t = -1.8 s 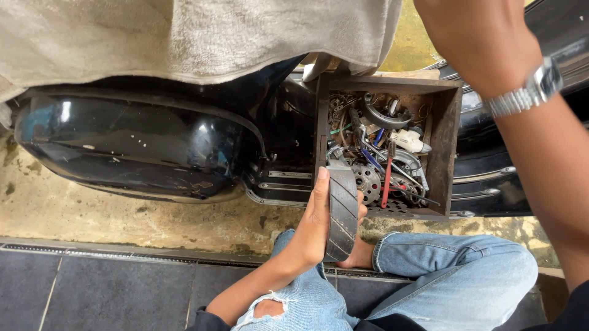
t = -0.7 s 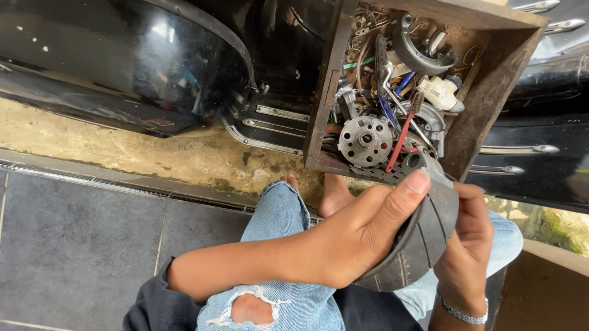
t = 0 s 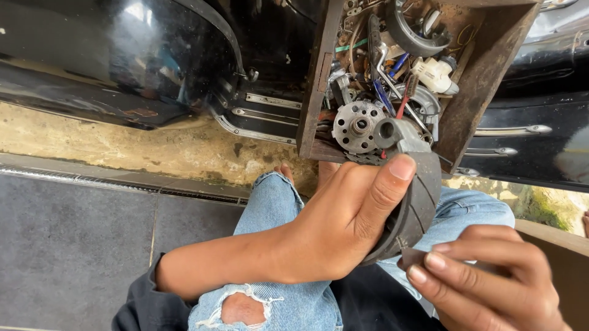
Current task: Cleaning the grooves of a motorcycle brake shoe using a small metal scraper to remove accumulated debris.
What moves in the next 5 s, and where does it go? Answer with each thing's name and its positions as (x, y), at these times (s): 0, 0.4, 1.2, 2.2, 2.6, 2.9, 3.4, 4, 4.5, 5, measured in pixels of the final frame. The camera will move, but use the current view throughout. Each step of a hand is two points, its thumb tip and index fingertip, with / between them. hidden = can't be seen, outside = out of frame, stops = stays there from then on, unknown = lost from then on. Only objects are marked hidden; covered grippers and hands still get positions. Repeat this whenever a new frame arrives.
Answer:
grooved curved brake shoe: (416, 193) (425, 188) (417, 173) (453, 240) (437, 231) (434, 230) (419, 228) (426, 233) (430, 245) (433, 238)
thin flat brown scraper: (414, 260) (419, 253) (454, 307) (543, 325) (522, 326) (523, 330) (537, 323) (551, 322) outside outside
left hand: (401, 164)/(365, 226) (414, 179)/(379, 225) (397, 162)/(408, 201) (465, 314)/(497, 231) (457, 300)/(481, 235) (460, 301)/(478, 240) (442, 273)/(454, 230) (451, 271)/(457, 238) (454, 281)/(459, 247) (457, 279)/(465, 243)
right hand: (410, 266)/(420, 270) (416, 258)/(441, 242) (422, 270)/(444, 292) (491, 303)/(547, 302) (463, 305)/(502, 300) (463, 300)/(507, 298) (469, 288)/(534, 292) (494, 296)/(542, 293) (523, 322)/(560, 321) (476, 310)/(538, 310)

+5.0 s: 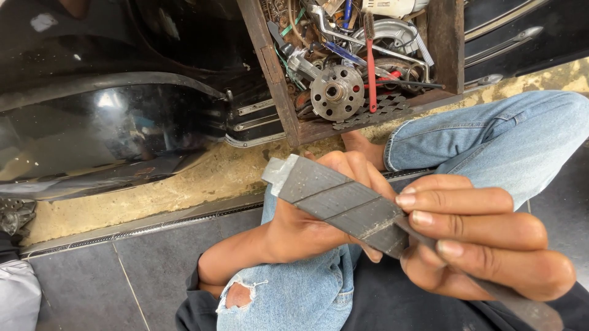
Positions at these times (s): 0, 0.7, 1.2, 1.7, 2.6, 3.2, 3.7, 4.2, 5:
grooved curved brake shoe: (337, 202) (345, 204) (338, 206) (333, 207) (331, 217) (325, 221) (325, 228) (328, 241) (294, 230)
thin flat brown scraper: (479, 279) (477, 297) (474, 297) (460, 299) (470, 301) (481, 283) (475, 309) (467, 318) (410, 56)
left hand: (373, 236)/(367, 199) (383, 242)/(381, 210) (372, 239)/(364, 213) (374, 239)/(368, 218) (371, 232)/(358, 222) (365, 232)/(355, 227) (359, 232)/(352, 232) (353, 248)/(349, 245) (318, 248)/(324, 248)
right hand: (411, 262)/(469, 248) (415, 270)/(461, 261) (409, 274)/(442, 269) (397, 280)/(441, 271) (399, 289)/(420, 273) (412, 258)/(442, 249) (402, 282)/(443, 270) (396, 298)/(438, 283) (407, 79)/(422, 35)

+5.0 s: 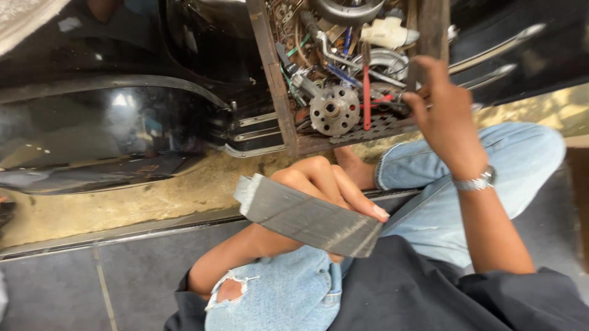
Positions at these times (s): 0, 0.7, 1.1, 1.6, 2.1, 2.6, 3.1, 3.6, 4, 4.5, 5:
grooved curved brake shoe: (308, 219) (263, 164) (286, 201) (286, 207) (296, 213) (298, 227) (310, 226) (315, 227) (322, 219) (329, 222) (330, 221)
thin flat brown scraper: (413, 75) (396, 79) (389, 83) (373, 91) stops
red-handled wire brush: (366, 87) (366, 87) (374, 87) (373, 230) (378, 249) (418, 227) (395, 233) (408, 165) (446, 203) (348, 267) (445, 168)
left hand: (330, 235)/(335, 237) (295, 190)/(274, 152) (317, 207)/(319, 190) (313, 200)/(312, 197) (323, 213)/(321, 205) (325, 229)/(325, 223) (337, 224)/(344, 222) (337, 228)/(340, 223) (339, 228)/(345, 217) (351, 233)/(361, 221) (347, 219)/(351, 203)
right hand: (409, 96)/(424, 57) (400, 77)/(405, 64) (372, 85)/(390, 90) (421, 199)/(411, 190) (417, 213)/(404, 196) (463, 199)/(468, 188) (425, 221)/(448, 193) (438, 162)/(462, 159) (463, 189)/(475, 170) (356, 265)/(393, 237) (455, 153)/(487, 162)

